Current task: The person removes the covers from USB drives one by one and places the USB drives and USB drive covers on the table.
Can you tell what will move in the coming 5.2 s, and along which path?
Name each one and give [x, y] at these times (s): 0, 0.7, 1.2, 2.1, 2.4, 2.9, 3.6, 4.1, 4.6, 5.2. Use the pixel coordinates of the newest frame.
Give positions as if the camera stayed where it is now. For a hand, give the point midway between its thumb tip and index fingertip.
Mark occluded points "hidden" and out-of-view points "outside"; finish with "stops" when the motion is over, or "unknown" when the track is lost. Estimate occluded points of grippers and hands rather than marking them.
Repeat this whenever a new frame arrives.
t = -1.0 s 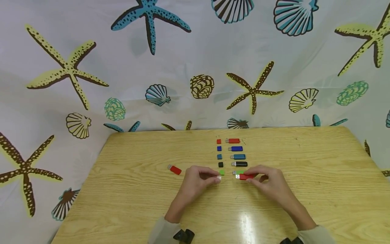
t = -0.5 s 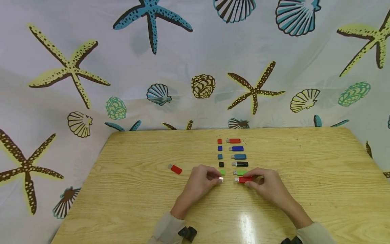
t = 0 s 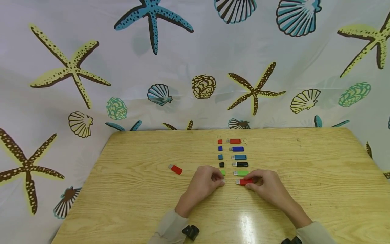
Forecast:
red USB drive: [176, 169] [176, 169] [176, 169] [176, 169] [176, 169] [177, 170] [176, 171] [185, 171] [194, 173] [200, 173]
clear USB cover: [171, 167] [171, 167] [171, 167] hidden hidden [171, 167] [170, 170] [179, 173] [188, 174] [194, 173]
left hand: [211, 175] [212, 175] [211, 174] [189, 163] [180, 161] [168, 161] [166, 164] [174, 167] [182, 169] [187, 167]
right hand: [229, 176] [229, 177] [229, 175] [222, 168] [217, 168] [207, 170] [194, 169] [190, 167] [189, 165] [193, 167]

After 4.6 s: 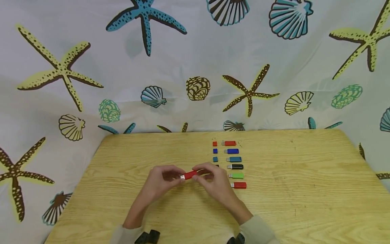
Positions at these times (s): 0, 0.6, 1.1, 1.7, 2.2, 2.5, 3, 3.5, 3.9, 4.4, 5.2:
red USB drive: [189, 176] [195, 175] [203, 178] [212, 183] [219, 186] [220, 187] [222, 188] [223, 189] [223, 190] [237, 181] [240, 186]
clear USB cover: [182, 178] [188, 176] [196, 179] [204, 182] [211, 185] [213, 187] [215, 188] [216, 190] [216, 190] [205, 181] [211, 186]
left hand: [177, 171] [182, 170] [188, 172] [196, 176] [201, 179] [202, 180] [204, 181] [205, 182] [205, 183] [194, 174] [200, 180]
right hand: [183, 168] [187, 170] [194, 173] [202, 178] [208, 181] [210, 181] [212, 182] [213, 183] [213, 184] [226, 176] [227, 180]

